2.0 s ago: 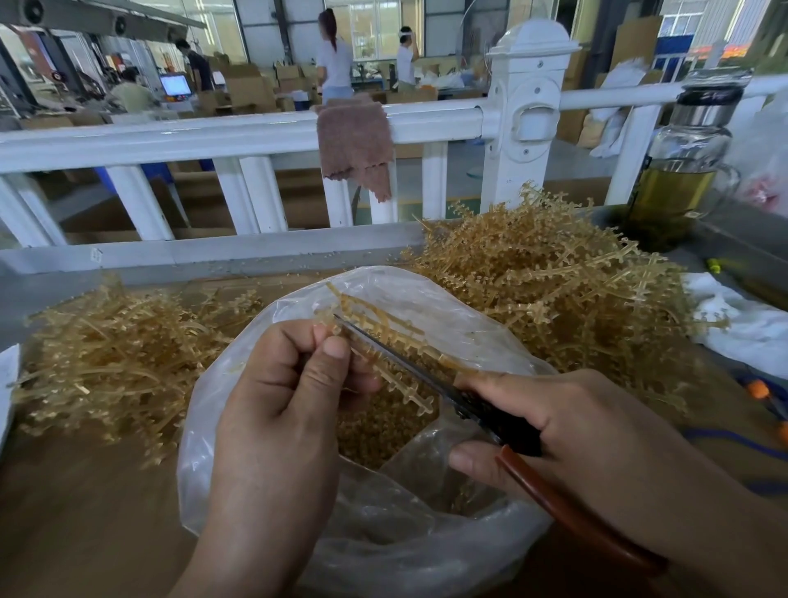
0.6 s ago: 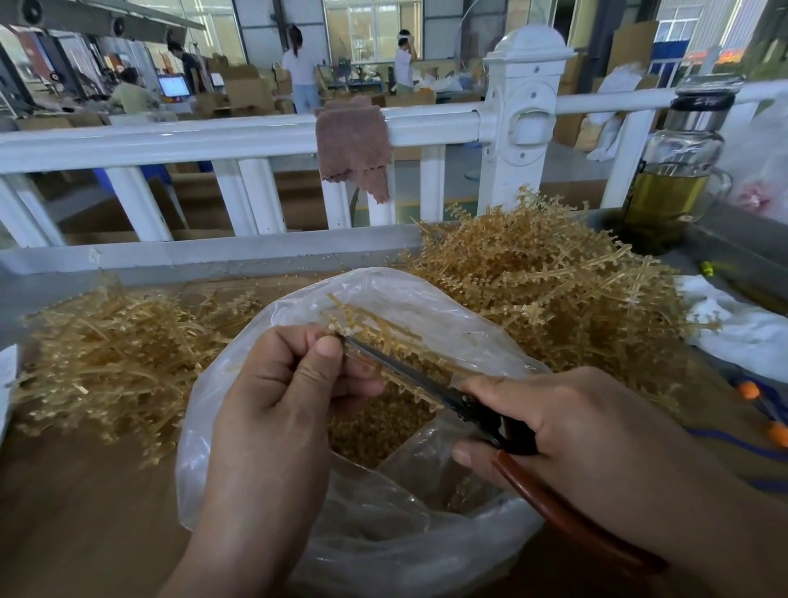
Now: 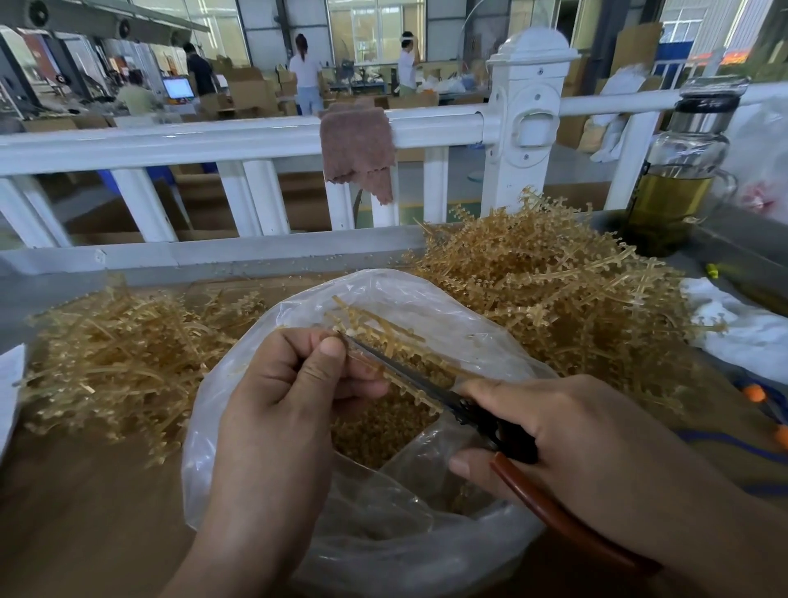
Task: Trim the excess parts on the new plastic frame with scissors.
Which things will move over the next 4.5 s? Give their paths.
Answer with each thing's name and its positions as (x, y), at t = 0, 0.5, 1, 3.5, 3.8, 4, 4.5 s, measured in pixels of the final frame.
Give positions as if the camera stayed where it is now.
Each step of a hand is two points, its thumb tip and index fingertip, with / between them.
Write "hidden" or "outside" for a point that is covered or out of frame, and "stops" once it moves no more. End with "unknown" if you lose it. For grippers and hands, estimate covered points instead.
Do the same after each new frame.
red-handled scissors: (480, 419) (475, 418) (480, 416) hidden hidden (490, 379) (481, 392)
left hand: (324, 340)/(353, 358) (328, 341)/(357, 361) (340, 351)/(363, 364) unknown
right hand: (458, 463)/(451, 406) (459, 475)/(442, 390) (459, 457)/(455, 410) unknown

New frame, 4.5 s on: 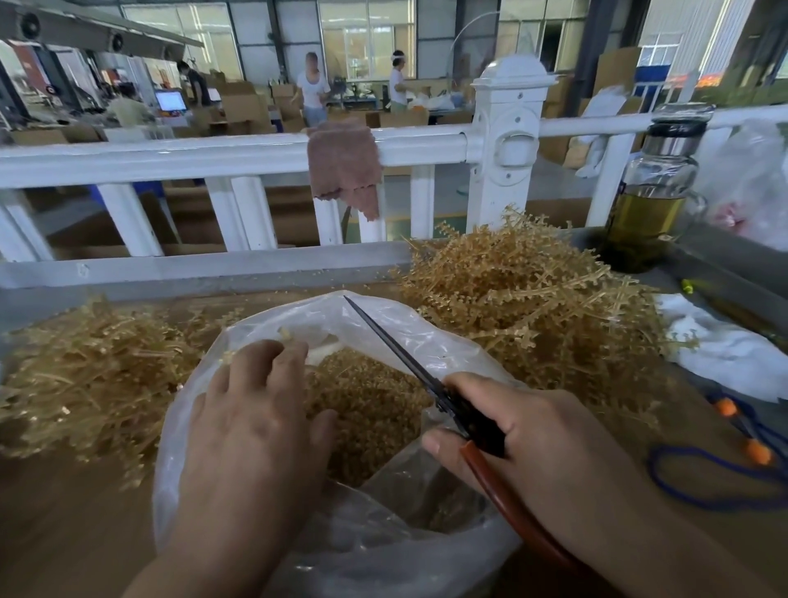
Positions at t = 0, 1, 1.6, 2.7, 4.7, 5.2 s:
red-handled scissors: (458, 411) (480, 374) (501, 354) (500, 370) (482, 386) (490, 384)
amber plastic sprue frame: hidden (332, 356) (365, 377) (393, 412) (391, 421) (331, 391)
left hand: (316, 443)/(291, 369) (308, 362)/(283, 346) (351, 415)/(359, 356) (365, 378)/(366, 417) (457, 447)/(435, 423) (372, 389)/(354, 371)
right hand: (422, 434)/(433, 404) (443, 406)/(432, 353) (461, 393)/(457, 312) (453, 407)/(449, 333) (418, 438)/(431, 346) (445, 428)/(430, 337)

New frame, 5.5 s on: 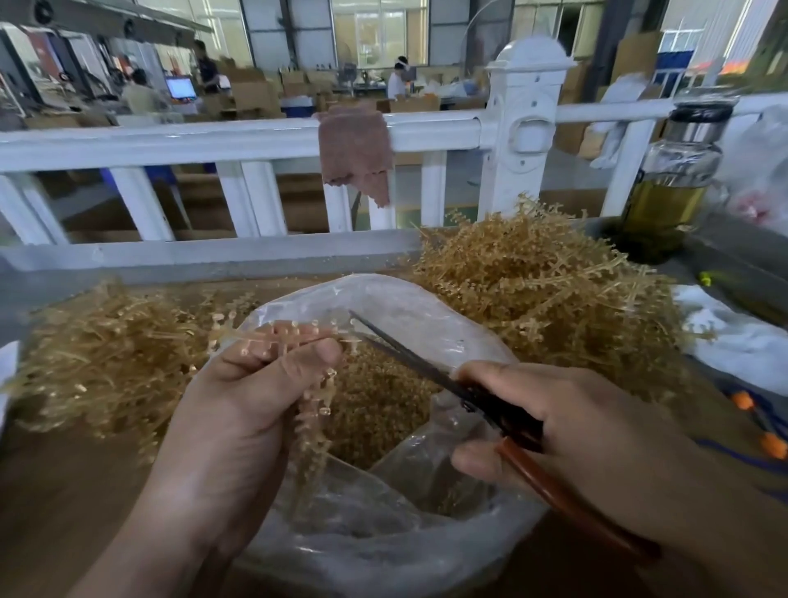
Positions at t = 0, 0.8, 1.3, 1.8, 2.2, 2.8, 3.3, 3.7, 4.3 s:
red-handled scissors: (485, 404) (491, 417) (471, 382) (531, 339) (518, 353) (481, 377) (488, 394) (483, 412) (481, 411)
amber plastic sprue frame: (302, 376) (308, 391) (388, 449) (420, 371) (406, 390) (325, 364) (331, 361) (317, 346) (318, 350)
left hand: (332, 348)/(342, 343) (351, 383)/(341, 369) (466, 466)/(426, 400) (449, 402)/(442, 437) (450, 425)/(451, 377) (335, 373)/(339, 365) (350, 371)/(343, 369) (325, 351)/(301, 354) (328, 349)/(321, 351)
right hand: (452, 466)/(445, 382) (470, 477)/(451, 412) (420, 426)/(415, 359) (474, 370)/(481, 311) (443, 404)/(458, 328) (437, 408)/(432, 343) (458, 450)/(438, 364) (452, 468)/(453, 409) (458, 468)/(451, 406)

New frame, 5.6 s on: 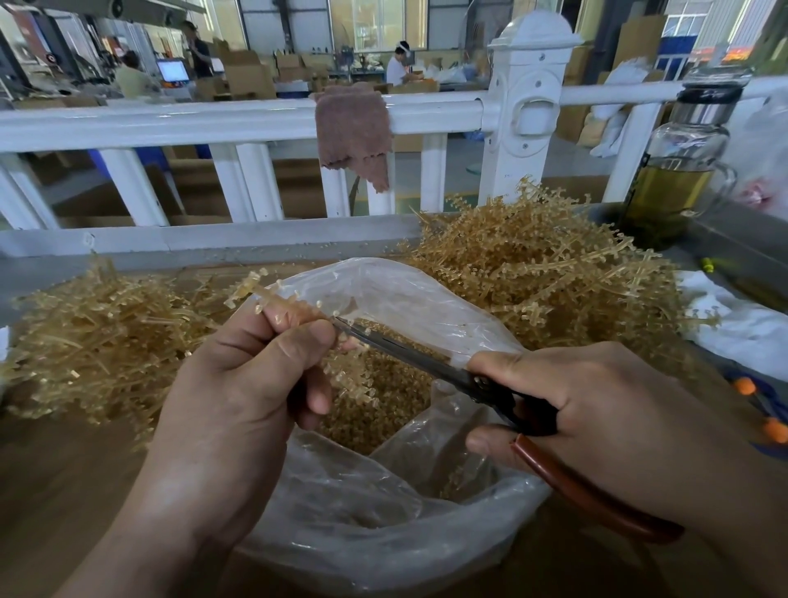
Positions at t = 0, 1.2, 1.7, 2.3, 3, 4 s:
amber plastic sprue frame: (323, 335) (322, 335) (325, 336) (324, 338) (330, 343) (337, 344)
left hand: (325, 335)/(311, 335) (328, 337)/(318, 327) (324, 334)/(326, 340) (333, 334)/(334, 338) (332, 340)/(325, 347) (362, 343)/(348, 342)
right hand: (471, 446)/(451, 373) (469, 437)/(453, 387) (471, 434)/(452, 384) (471, 439)/(457, 378) (463, 449)/(457, 377) (464, 431)/(450, 379)

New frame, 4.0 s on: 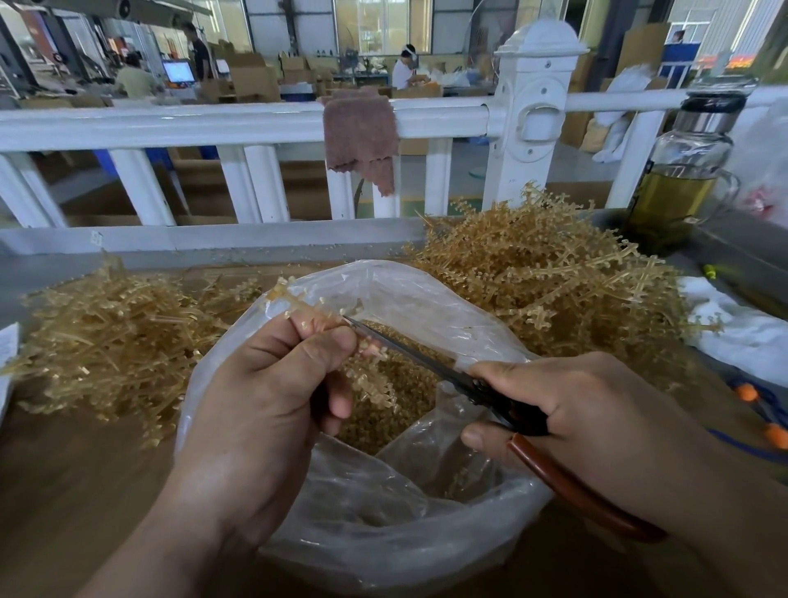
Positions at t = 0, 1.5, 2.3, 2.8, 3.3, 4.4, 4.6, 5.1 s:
amber plastic sprue frame: (347, 345) (355, 353) (364, 348) (367, 352) (371, 351) (368, 367) (369, 374) (370, 377)
left hand: (371, 344)/(358, 343) (361, 349)/(368, 347) (341, 314)/(351, 347) (350, 320)/(354, 356) (350, 325)/(359, 356) (335, 324)/(347, 335) stops
right hand: (472, 432)/(457, 381) (463, 434)/(458, 397) (461, 436)/(454, 371) (458, 434)/(453, 379) (467, 417)/(462, 381) (464, 423)/(457, 390) stops

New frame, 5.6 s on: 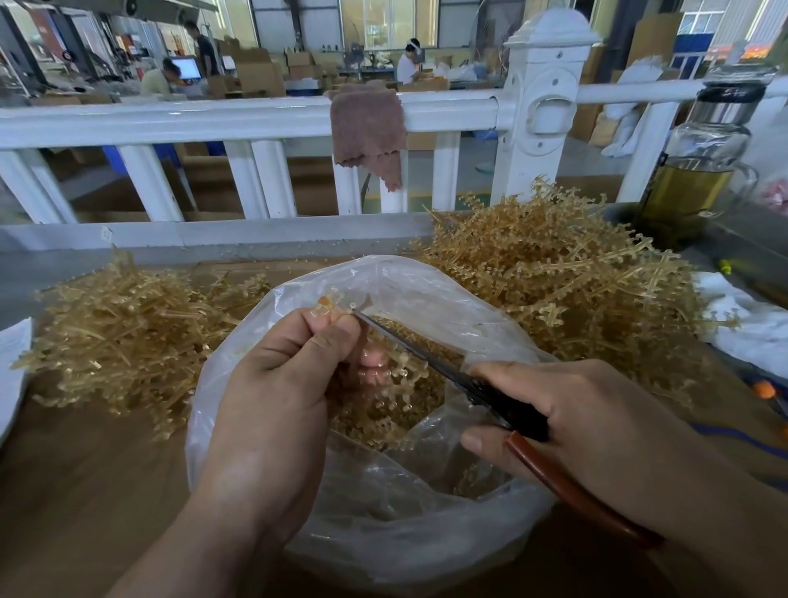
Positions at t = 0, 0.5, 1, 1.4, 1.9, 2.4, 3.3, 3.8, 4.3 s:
amber plastic sprue frame: (379, 376) (391, 373) (384, 376) (389, 376) (391, 380) (390, 380) (376, 390) (373, 389) (379, 398)
left hand: (349, 324)/(374, 333) (363, 332)/(377, 356) (351, 317)/(374, 335) (343, 315)/(368, 339) (353, 325)/(374, 357) (352, 322)/(370, 354) (340, 321)/(356, 341) (336, 314)/(358, 331) (349, 322)/(370, 335)
right hand: (466, 434)/(465, 394) (468, 422)/(466, 392) (464, 430)/(468, 402) (464, 429)/(460, 376) (469, 426)/(461, 371) (475, 417)/(459, 387) (462, 431)/(454, 369) (470, 430)/(460, 389) (472, 426)/(460, 384)

